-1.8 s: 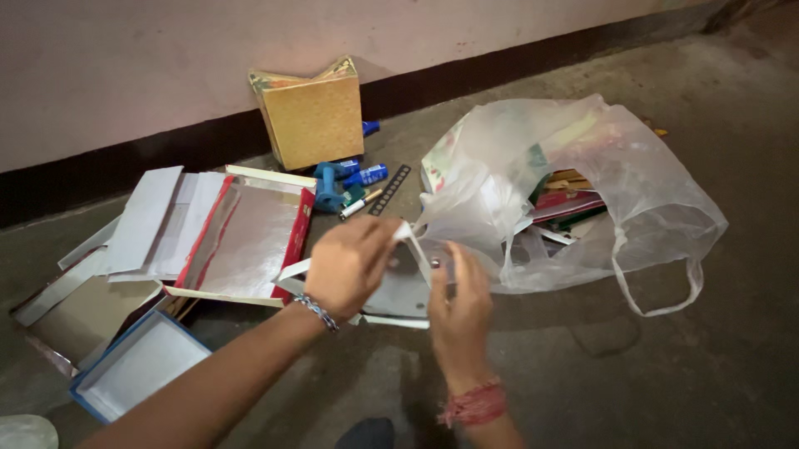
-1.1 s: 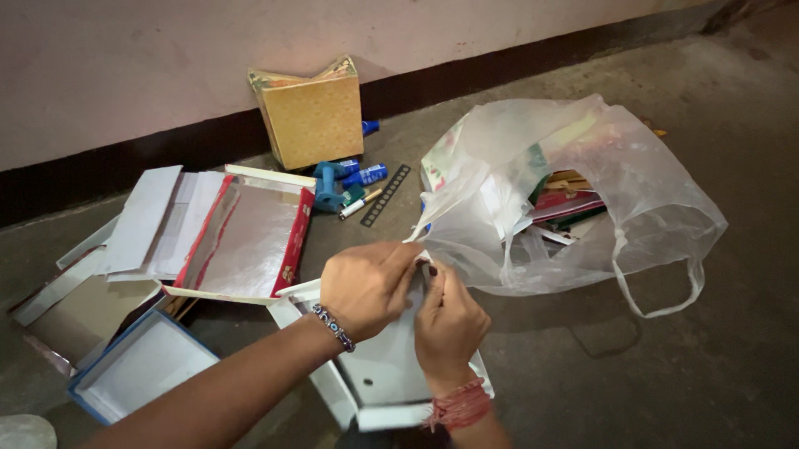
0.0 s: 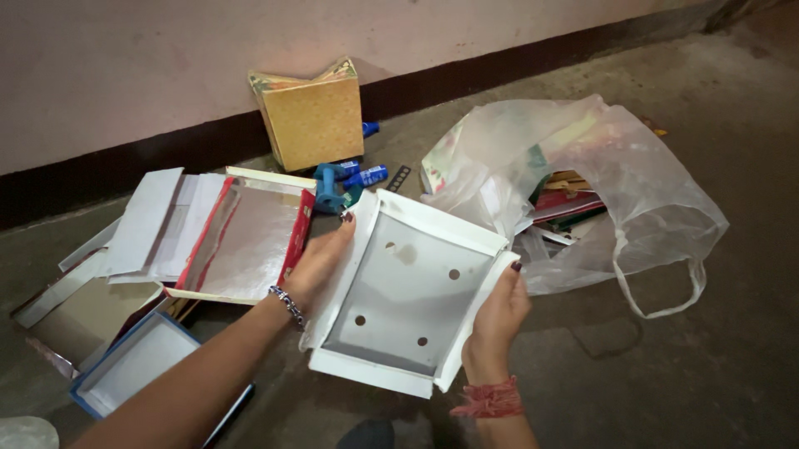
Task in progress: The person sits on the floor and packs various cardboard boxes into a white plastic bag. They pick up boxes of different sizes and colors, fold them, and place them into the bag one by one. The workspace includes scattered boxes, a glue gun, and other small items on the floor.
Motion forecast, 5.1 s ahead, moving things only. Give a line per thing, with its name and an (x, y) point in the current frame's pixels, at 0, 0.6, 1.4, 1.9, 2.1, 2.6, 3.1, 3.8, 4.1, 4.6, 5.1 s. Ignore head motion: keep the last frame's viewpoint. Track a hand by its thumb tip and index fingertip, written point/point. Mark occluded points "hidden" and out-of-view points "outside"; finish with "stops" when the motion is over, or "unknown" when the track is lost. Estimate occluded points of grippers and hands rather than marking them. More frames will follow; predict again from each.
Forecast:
white cardboard box with round holes: (402, 297) (401, 277) (447, 287) (456, 281) (453, 278) (452, 265) (458, 287) (427, 312) (401, 303) (397, 296) (433, 280)
left hand: (351, 222)/(365, 234) (367, 242)/(373, 227) (413, 299)/(434, 251) (448, 359)/(453, 276) (438, 380)/(454, 283) (412, 325)/(445, 262) (436, 291)/(441, 279) (420, 286)/(419, 277) (394, 259)/(402, 260) (391, 249)/(398, 252) (389, 201)/(433, 221)
right hand: (514, 268)/(489, 262) (433, 296)/(448, 267) (446, 287)/(473, 267) (531, 271)/(482, 248) (518, 260)/(474, 248) (537, 270)/(473, 252) (483, 292)/(499, 262) (460, 306)/(459, 271) (435, 334)/(406, 274) (399, 365)/(405, 274) (438, 322)/(454, 268)

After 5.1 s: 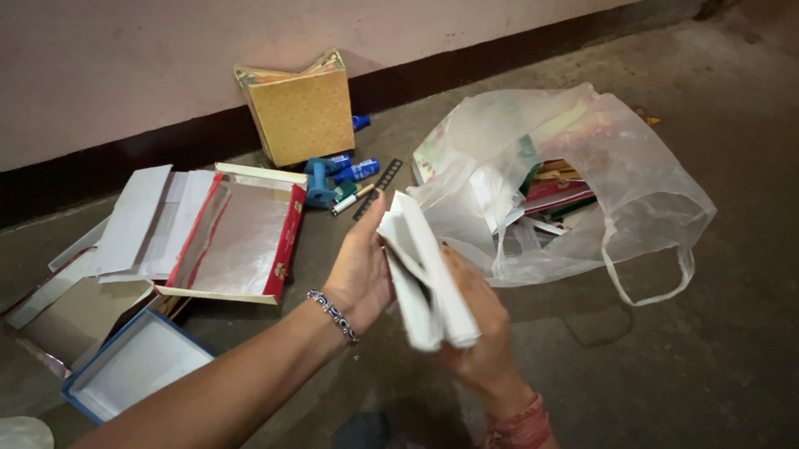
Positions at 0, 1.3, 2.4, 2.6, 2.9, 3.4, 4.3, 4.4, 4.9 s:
white cardboard box with round holes: (424, 274) (456, 275) (451, 265) (426, 262) (400, 262) (522, 241) (561, 213) (553, 202) (542, 201)
white translucent plastic bag: (563, 183) (563, 183) (563, 183) (563, 183) (563, 183) (563, 183) (546, 173) (541, 170) (526, 168)
left hand: (378, 195)/(425, 214) (425, 246)/(422, 243) (415, 246)/(407, 240) (412, 245)/(401, 240) (413, 255)/(408, 251) (454, 239)/(439, 213) (406, 196)/(407, 205) (410, 195)/(413, 200) (410, 195)/(413, 203)
right hand: (430, 316)/(445, 261) (511, 272)/(502, 267) (452, 287)/(461, 274) (441, 301)/(471, 256) (419, 308)/(431, 237) (519, 256)/(519, 242) (554, 196)/(570, 182) (567, 190)/(584, 179) (558, 211)/(573, 204)

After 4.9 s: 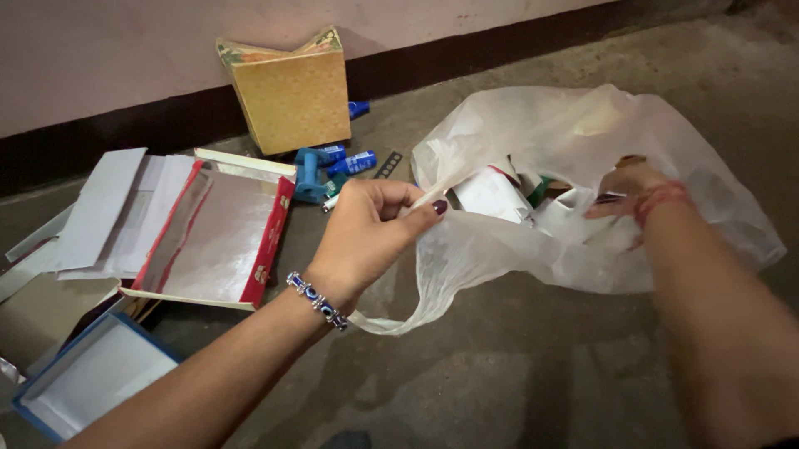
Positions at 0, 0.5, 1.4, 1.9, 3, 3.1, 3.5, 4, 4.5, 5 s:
white cardboard box with round holes: (577, 215) (596, 216) (599, 235) stops
blue cardboard box with white interior: (97, 374) (97, 374) (97, 374) (97, 374) (97, 374) (97, 374) (91, 430) (131, 433) (257, 392) (265, 432)
white translucent plastic bag: (587, 190) (592, 195) (595, 193) (545, 194) stops
left hand: (437, 212)/(439, 220) (432, 219)/(433, 230) (382, 222)/(377, 222) (300, 221)/(296, 222) (182, 305)/(177, 296) (184, 313)/(173, 301) (188, 358)/(177, 331) (189, 346)/(179, 340) (288, 306)/(287, 302) (339, 320)/(333, 307)
right hand: (588, 222)/(603, 214) (584, 216)/(586, 223) (562, 174)/(572, 144) (432, 193)/(439, 141) (269, 306)/(267, 274) (267, 313)/(266, 282) (264, 360)/(264, 332) (268, 368)/(271, 341) (373, 300)/(375, 294) (360, 323)/(364, 300)

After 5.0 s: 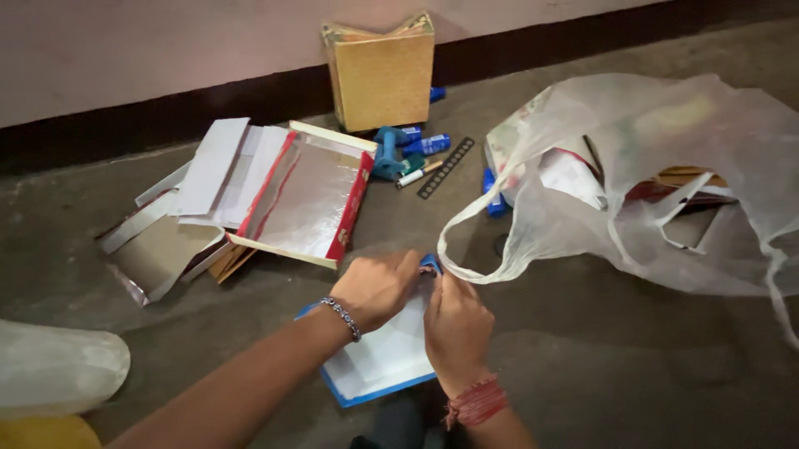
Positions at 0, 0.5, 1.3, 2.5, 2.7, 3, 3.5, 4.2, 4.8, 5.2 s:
blue cardboard box with white interior: (385, 339) (399, 334) (407, 290) (405, 325) (404, 304) (397, 291) (358, 277) (370, 313) (383, 289) (383, 269)
left hand: (415, 279)/(411, 267) (402, 250)/(398, 256) (370, 247)/(373, 232) (384, 256)/(385, 247) (377, 242)/(367, 231) (334, 222)/(332, 210) (338, 228)/(348, 202) (372, 235)/(369, 242) (356, 245)/(331, 227) (321, 209)/(296, 168)
right hand: (437, 283)/(442, 263) (452, 266)/(450, 266) (493, 276)/(506, 247) (434, 255)/(435, 262) (460, 245)/(457, 248) (472, 245)/(456, 250) (443, 245)/(449, 219) (416, 269)/(414, 254) (460, 260)/(446, 270) (485, 260)/(469, 255)

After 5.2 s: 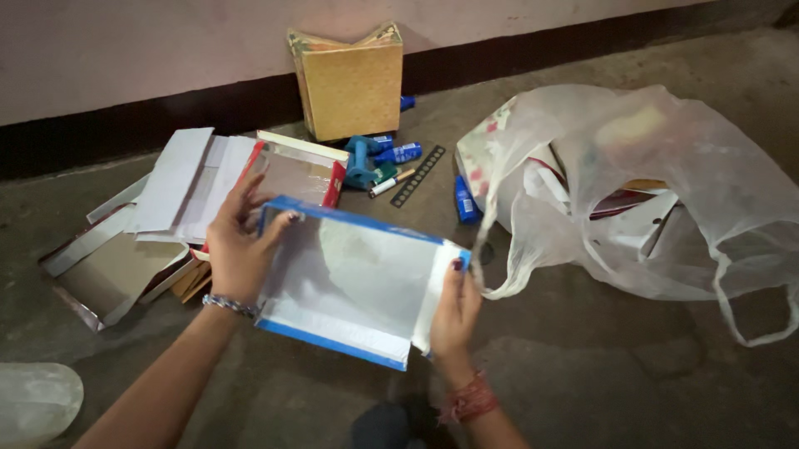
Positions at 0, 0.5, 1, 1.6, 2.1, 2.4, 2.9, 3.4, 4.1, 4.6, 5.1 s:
blue cardboard box with white interior: (356, 284) (346, 289) (373, 336) (371, 291) (379, 266) (379, 270) (453, 217) (595, 207) (620, 291) (705, 290) (651, 246)
white translucent plastic bag: (628, 193) (628, 193) (628, 193) (628, 193) (628, 193) (628, 193) (628, 193) (628, 193) (628, 193) (649, 192) (644, 208)
left hand: (291, 219)/(263, 177) (343, 255)/(342, 222) (389, 259)/(379, 233) (318, 191)/(332, 201) (279, 199)/(339, 224) (350, 201)/(349, 231) (405, 102)/(400, 140) (601, 59)/(583, 96) (514, 168)/(563, 125) (580, 221)/(577, 206) (765, 33)/(762, 70)
right hand: (458, 266)/(442, 262) (373, 275)/(384, 237) (407, 265)/(406, 252) (437, 245)/(433, 256) (468, 224)/(444, 227) (457, 227)/(455, 194) (526, 193)/(484, 192) (636, 246)/(616, 223) (649, 314)/(626, 307) (741, 320)/(712, 314) (693, 264)/(664, 262)

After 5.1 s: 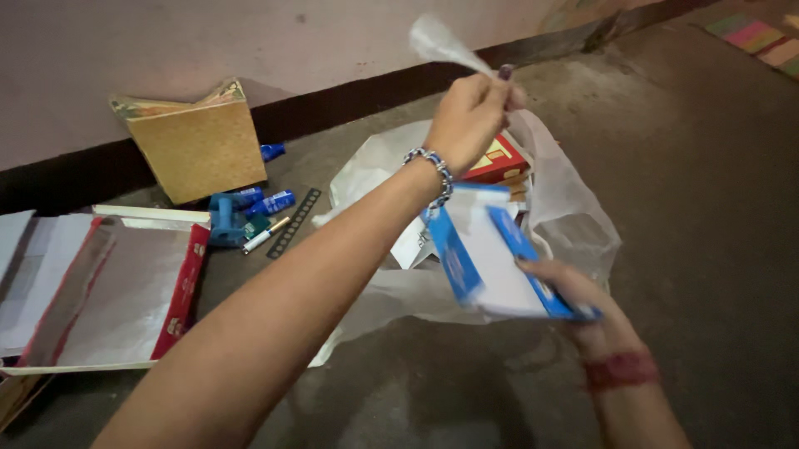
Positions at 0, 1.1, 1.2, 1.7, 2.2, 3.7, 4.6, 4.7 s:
blue cardboard box with white interior: (491, 253) (485, 157) (483, 160) hidden hidden hidden hidden hidden
red box with silver foil lining: (116, 291) (116, 291) (116, 291) (116, 291) (116, 291) (107, 285) (74, 145) (92, 95)
white translucent plastic bag: (468, 224) (470, 232) (473, 233) (484, 219) stops
left hand: (506, 79)/(517, 105) (424, 46)/(442, 55) (418, 66)/(428, 60) (343, 164)/(345, 154) (215, 213)/(218, 208) (67, 331)/(65, 322) (85, 254)/(106, 235) (113, 238)/(131, 213)
right hand: (524, 262)/(508, 263) (479, 176)/(479, 203) (473, 186)/(479, 214) (455, 203)/(467, 232) (349, 220)/(367, 251) (235, 329)/(234, 330) (359, 257)/(364, 228) (406, 256)/(416, 218)

